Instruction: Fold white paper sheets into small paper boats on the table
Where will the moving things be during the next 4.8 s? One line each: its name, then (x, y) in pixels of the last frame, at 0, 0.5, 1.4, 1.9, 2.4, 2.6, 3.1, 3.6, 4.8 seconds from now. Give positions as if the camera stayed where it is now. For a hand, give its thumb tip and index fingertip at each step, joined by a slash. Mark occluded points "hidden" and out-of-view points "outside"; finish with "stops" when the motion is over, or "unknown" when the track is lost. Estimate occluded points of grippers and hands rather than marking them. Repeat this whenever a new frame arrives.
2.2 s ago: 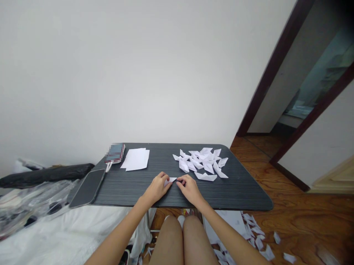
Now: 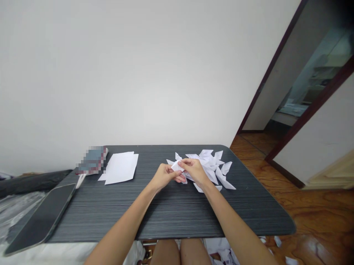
left hand: (183, 172)/(185, 176) (180, 166)/(181, 177) (177, 168)/(179, 162) (177, 169)/(180, 162) (174, 166)/(178, 164) (173, 166)/(177, 164) (173, 169)/(180, 166) (175, 173)/(176, 169) (176, 170)/(174, 167)
right hand: (179, 162)/(178, 165) (179, 162)/(178, 164) (177, 165)/(176, 164) (178, 168)/(175, 166) (179, 168)/(178, 164) (180, 168)/(178, 166) (183, 171)/(180, 173) (183, 171)/(181, 170) (180, 169)/(185, 170)

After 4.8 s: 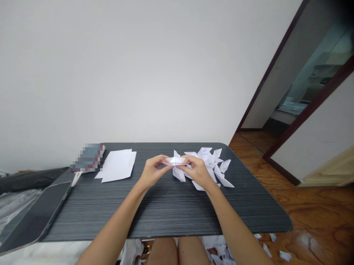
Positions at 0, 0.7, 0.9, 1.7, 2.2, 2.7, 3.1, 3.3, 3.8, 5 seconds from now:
left hand: (173, 168)/(171, 166) (173, 169)/(176, 165) (172, 167)/(173, 166) (171, 161)/(173, 159) (173, 161)/(175, 165) (170, 161)/(174, 168) (175, 163)/(177, 167) stops
right hand: (178, 168)/(182, 168) (177, 169)/(174, 167) (179, 167)/(177, 168) (179, 163)/(185, 163) (177, 165)/(176, 164) (176, 165)/(176, 161) (177, 164)/(180, 165) (177, 164)/(182, 165) (177, 164)/(182, 165) (185, 154)/(182, 162)

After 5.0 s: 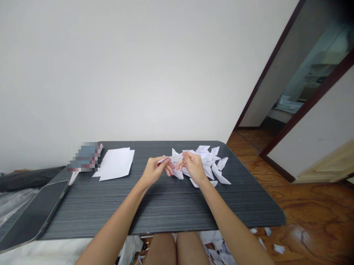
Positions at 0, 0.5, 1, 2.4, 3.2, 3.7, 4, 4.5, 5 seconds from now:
small white folded paper boat: (174, 159) (173, 158) (171, 157) (146, 169) (163, 165) stops
white paper sheet: (118, 165) (118, 165) hidden (110, 169) (116, 157) (164, 164) (181, 160) (174, 152) (174, 160)
left hand: (172, 160)/(175, 167) (167, 157)/(174, 163) (161, 152)/(172, 154) (117, 181)/(119, 171) (112, 158)/(116, 159) (158, 152)/(159, 154) (180, 154)/(181, 154) (170, 151)/(171, 152) (171, 149)/(172, 148)
right hand: (183, 152)/(180, 159) (180, 156)/(179, 163) (183, 153)/(177, 160) (139, 183)/(135, 179) (158, 170)/(154, 161) (171, 142)/(171, 142) (180, 139)/(179, 139) (183, 143)/(181, 144) (180, 147)/(178, 150)

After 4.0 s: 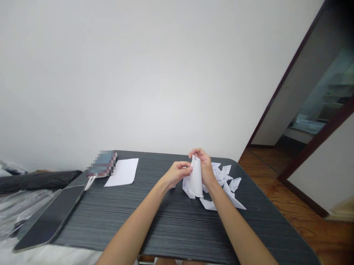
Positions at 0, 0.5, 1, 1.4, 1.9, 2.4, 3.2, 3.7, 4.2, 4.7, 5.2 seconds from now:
white paper sheet: (195, 176) (188, 168) (188, 175) (188, 177) (189, 178) (185, 173) (175, 167) (175, 162) (185, 162) (187, 166) (191, 171)
left hand: (193, 169)/(193, 170) (182, 165)/(183, 166) (184, 164)/(185, 163) (183, 166)/(186, 167) (183, 166)/(186, 166) (179, 164)/(181, 166) (169, 157)/(171, 159) (164, 154)/(166, 156) (177, 163)/(179, 166) (179, 164)/(181, 167) (178, 167)/(182, 169)
right hand: (193, 154)/(192, 155) (196, 159)/(194, 159) (193, 163)/(190, 165) (193, 163)/(191, 166) (192, 163)/(191, 164) (191, 163)/(190, 167) (180, 179)/(181, 182) (186, 172)/(184, 174) (191, 164)/(188, 166) (195, 165)/(191, 161) (197, 166)/(195, 166)

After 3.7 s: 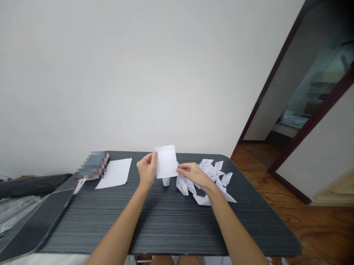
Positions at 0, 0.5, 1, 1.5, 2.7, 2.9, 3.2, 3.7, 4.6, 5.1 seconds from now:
white paper sheet: (166, 161) (176, 161) (177, 164) (181, 169) (180, 173) (183, 174) (187, 172) (187, 174) (183, 173) (177, 175)
left hand: (156, 153)/(159, 155) (169, 161)/(171, 165) (171, 163)/(173, 165) (169, 165)/(174, 167) (175, 168)/(180, 165) (175, 167)/(179, 167) (178, 169)/(179, 169) (177, 172)/(178, 173) (179, 167)/(179, 169) (173, 160)/(173, 170)
right hand: (178, 171)/(176, 173) (183, 162)/(180, 164) (186, 163)/(183, 159) (189, 164)/(186, 164) (184, 167)/(187, 168) (184, 164)/(188, 166) (185, 163)/(189, 163) (184, 165)/(189, 166) (183, 165)/(182, 160) (181, 164)/(184, 167)

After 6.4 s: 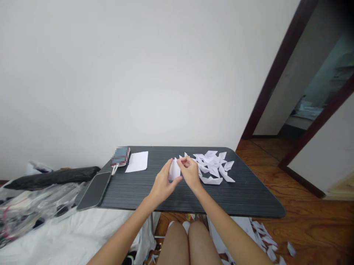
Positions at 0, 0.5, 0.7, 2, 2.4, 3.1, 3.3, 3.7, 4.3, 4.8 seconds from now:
white paper sheet: (175, 170) (176, 174) (177, 176) (178, 193) (177, 192) (177, 189) (178, 187) (179, 184) (178, 189) (175, 191)
left hand: (177, 178)/(173, 160) (181, 180)/(177, 162) (181, 182)/(178, 164) (174, 192)/(178, 192) (172, 192)/(176, 189) (173, 179)/(174, 180) (172, 177)/(174, 177) (174, 180)/(175, 174) (174, 188)/(178, 187) (170, 189)/(174, 189)
right hand: (178, 160)/(179, 162) (178, 172)/(178, 166) (180, 172)/(178, 166) (181, 182)/(181, 177) (183, 185)/(182, 186) (180, 185)/(173, 182) (179, 191)/(171, 183) (186, 185)/(174, 181) (183, 193)/(177, 187) (177, 191)/(176, 193)

